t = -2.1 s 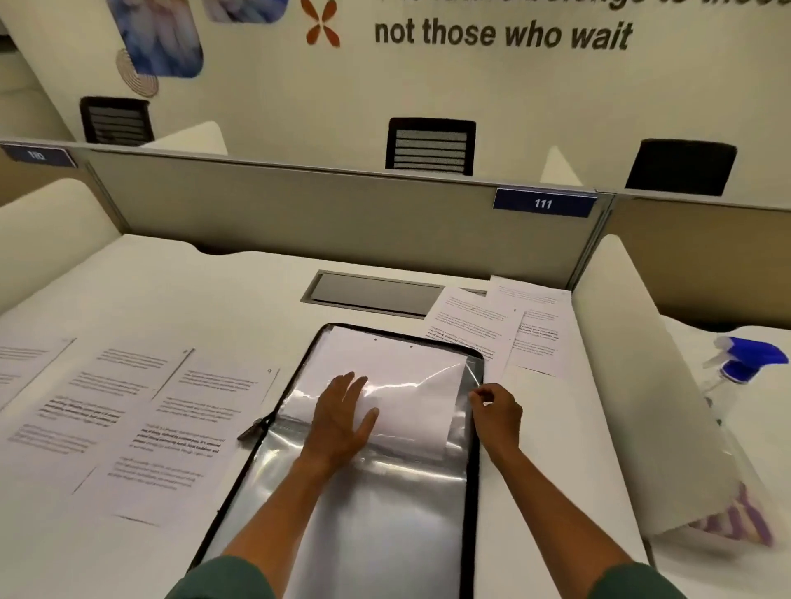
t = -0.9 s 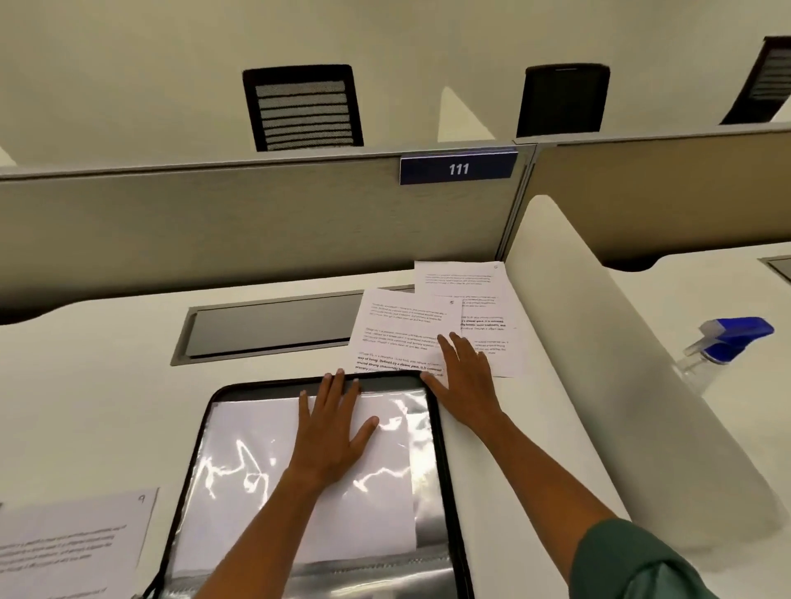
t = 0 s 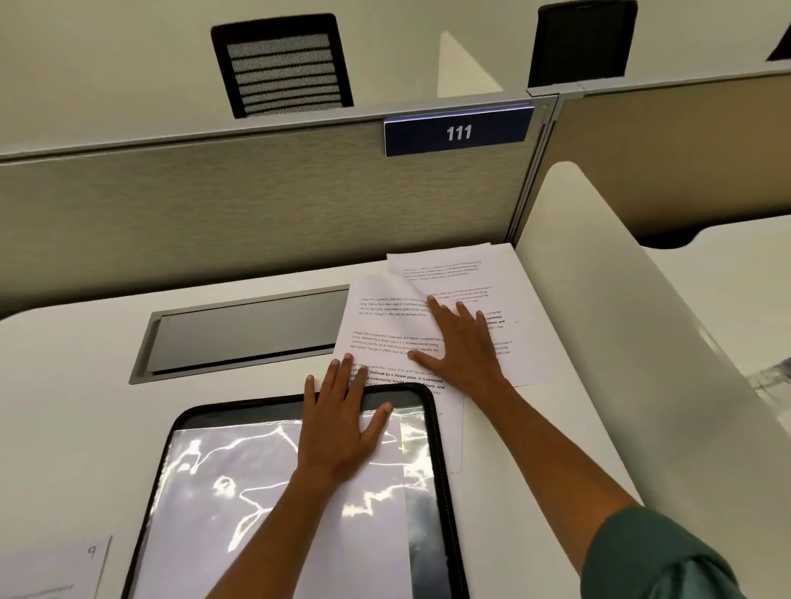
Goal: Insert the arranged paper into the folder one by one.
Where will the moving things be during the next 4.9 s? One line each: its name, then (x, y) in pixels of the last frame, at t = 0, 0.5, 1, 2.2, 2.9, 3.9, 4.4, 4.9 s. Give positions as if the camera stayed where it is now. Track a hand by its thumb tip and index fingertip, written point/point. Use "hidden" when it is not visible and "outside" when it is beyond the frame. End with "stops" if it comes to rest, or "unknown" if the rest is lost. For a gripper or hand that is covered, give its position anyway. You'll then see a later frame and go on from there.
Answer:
printed paper sheet: (398, 352) (404, 342) (423, 324) outside outside outside outside outside
printed paper sheet: (476, 296) (487, 319) stops
left hand: (385, 403)/(362, 366) (377, 407)/(357, 363) (365, 425)/(337, 378) outside outside outside outside outside
right hand: (410, 352)/(435, 296) (429, 337)/(474, 272) (446, 313)/(503, 243) outside outside outside outside outside

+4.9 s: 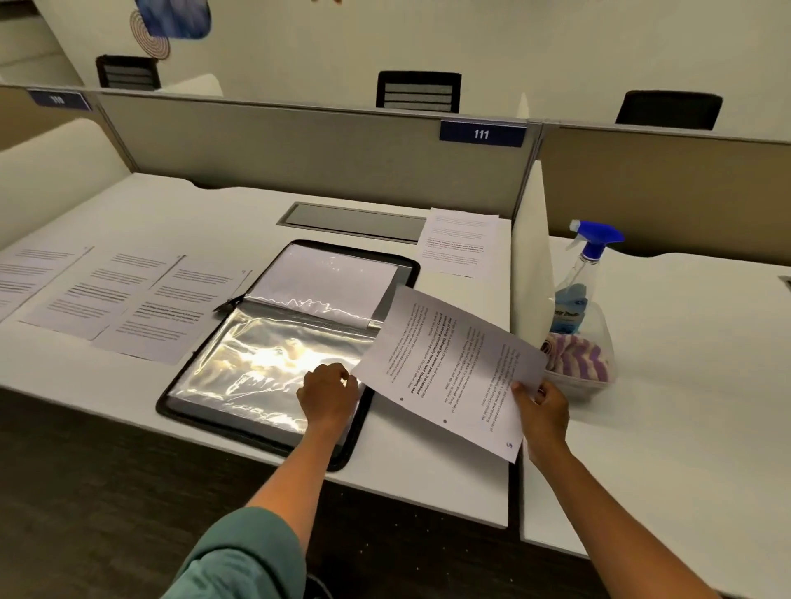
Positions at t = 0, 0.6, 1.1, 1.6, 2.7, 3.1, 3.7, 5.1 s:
printed paper sheet: (450, 368) (455, 382) (438, 423) (439, 422) (440, 417) (434, 414) (429, 403) (402, 386)
left hand: (347, 375)/(347, 382) (350, 372)/(353, 376) (350, 380)/(346, 385) (353, 394)/(352, 398) (353, 392)/(347, 401) (357, 386)/(351, 397) (353, 396)/(345, 400) (363, 379)/(362, 379)
right hand: (516, 382)/(523, 379) (523, 400)/(529, 398) (489, 446)/(496, 430) (486, 437)/(526, 401) (353, 414)/(363, 373) (346, 419)/(346, 380) (357, 409)/(361, 375) (357, 364)/(351, 353)

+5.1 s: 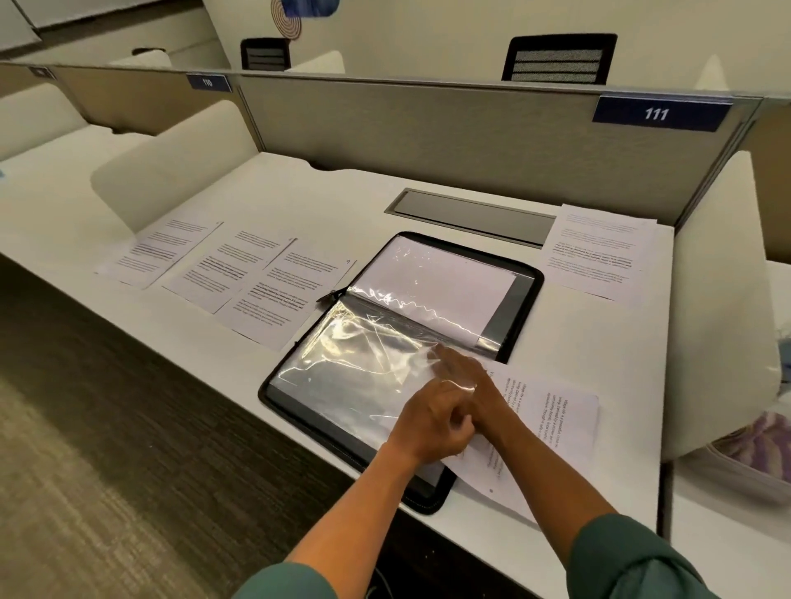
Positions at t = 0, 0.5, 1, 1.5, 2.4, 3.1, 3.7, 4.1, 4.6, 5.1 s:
printed paper sheet: (509, 426) (486, 416) (474, 406) (449, 400) (411, 385) (389, 372) (377, 371) (375, 368) (374, 364) (373, 356)
left hand: (468, 416)/(467, 416) (361, 360)/(358, 366) (355, 381)/(338, 359) (351, 385)/(333, 360) (358, 388)/(336, 361) (358, 388)/(335, 361) (359, 388)/(337, 361) (359, 389)/(335, 361) (364, 390)/(321, 360) (338, 342)/(321, 326)
right hand: (458, 388)/(453, 375) (413, 392)/(421, 364) (434, 426)/(435, 380) (432, 432)/(430, 387) (412, 427)/(412, 384) (401, 421)/(400, 376) (399, 423)/(399, 379) (425, 425)/(429, 390) (421, 462)/(428, 398) (441, 392)/(432, 384)

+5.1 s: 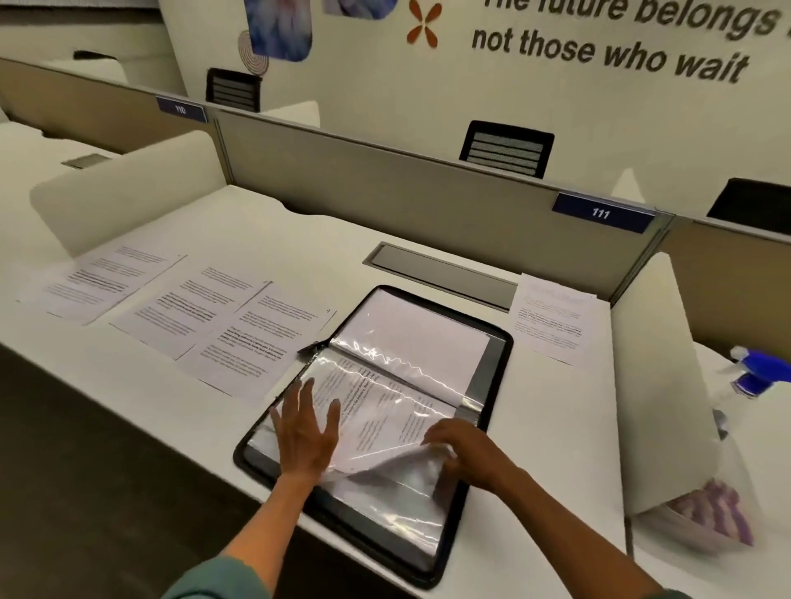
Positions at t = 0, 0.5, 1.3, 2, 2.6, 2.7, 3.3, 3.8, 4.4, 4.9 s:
printed paper sheet: (365, 414) (358, 409) (372, 391) (418, 341) (408, 338) stops
printed paper sheet: (551, 319) (551, 319) (551, 319) (551, 319) (551, 319) (550, 314) (548, 315) (538, 304) (477, 334) (401, 395)
left hand: (335, 401)/(312, 381) (310, 361)/(304, 355) (339, 316)/(334, 310) (443, 346)/(430, 328) (500, 349)/(490, 331) (501, 345)/(490, 333) (501, 341)/(492, 331) (530, 318)/(529, 326) (453, 337)/(449, 331) (367, 371)/(366, 366)
right hand: (437, 454)/(426, 445) (416, 461)/(445, 431) (436, 384)/(433, 386) (511, 336)/(518, 330) (544, 347)/(583, 342) (544, 348)/(580, 340) (572, 331)/(598, 328) (564, 320)/(585, 319) (523, 342)/(543, 340) (444, 390)/(468, 375)

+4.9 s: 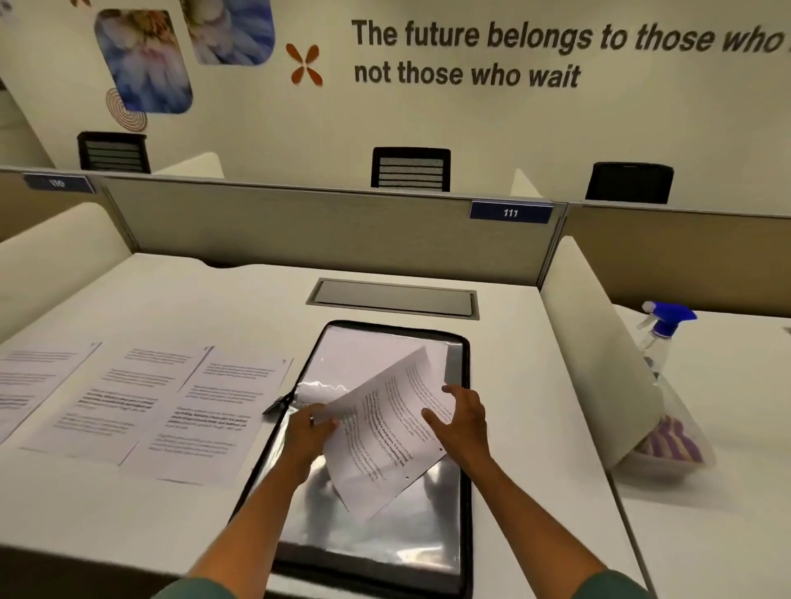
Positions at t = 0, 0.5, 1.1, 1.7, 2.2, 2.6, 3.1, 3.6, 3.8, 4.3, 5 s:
printed paper sheet: (383, 430) (404, 486) (438, 501) (510, 461) (527, 458) (549, 466) (552, 508) (534, 534) (539, 539) stops
left hand: (346, 417)/(343, 412) (335, 469)/(340, 455) (370, 495)/(365, 463) (437, 522)/(405, 472) (443, 513)/(421, 479) (430, 483)/(432, 489) (448, 489)/(451, 496) (443, 510)/(447, 519) (446, 509)/(447, 517) (446, 511)/(446, 519) (471, 519)/(449, 480)
right hand: (424, 413)/(442, 391) (442, 480)/(492, 426) (507, 494)/(507, 488) (577, 476)/(580, 465) (598, 479)/(602, 469) (631, 496)/(632, 484) (632, 531)/(638, 520) (590, 543)/(642, 486) (547, 543)/(570, 478) (496, 559)/(499, 488) (456, 562)/(442, 496)

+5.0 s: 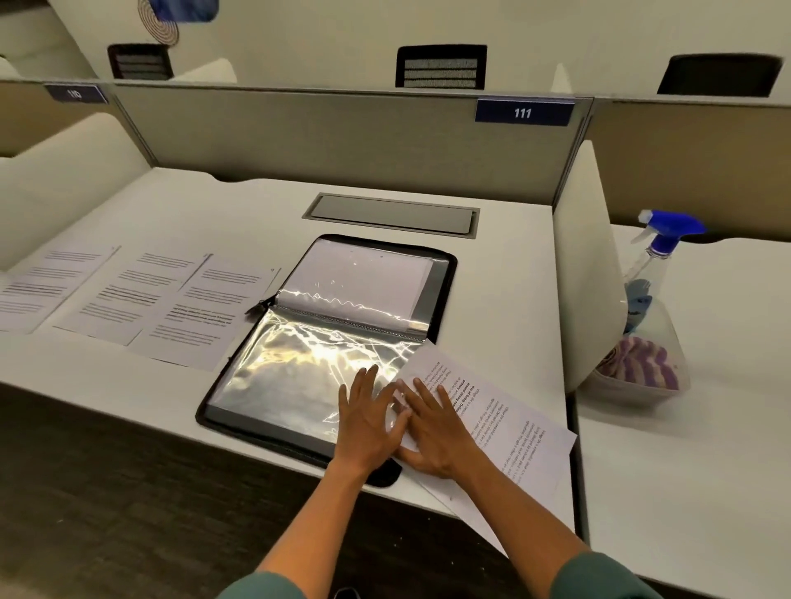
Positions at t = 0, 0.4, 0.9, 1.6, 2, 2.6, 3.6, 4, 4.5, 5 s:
printed paper sheet: (482, 435) (474, 437) (472, 432) (448, 404) (448, 397) (444, 397) (385, 384) (387, 389) (367, 383) (342, 377)
left hand: (408, 409)/(397, 378) (372, 412)/(352, 376) (368, 414)/(351, 378) (352, 409)/(336, 377) (353, 407)/(334, 373) (327, 403)/(318, 373) (282, 387)/(262, 360) (303, 376)/(289, 354) (311, 371)/(297, 341) (290, 378)/(275, 344)
right hand: (386, 442)/(390, 390) (394, 442)/(386, 402) (391, 408)/(399, 366) (374, 407)/(373, 368) (361, 384)/(372, 344) (380, 417)/(377, 379) (351, 407)/(355, 366) (375, 413)/(381, 370) (368, 405)/(376, 365) (349, 401)/(359, 360)

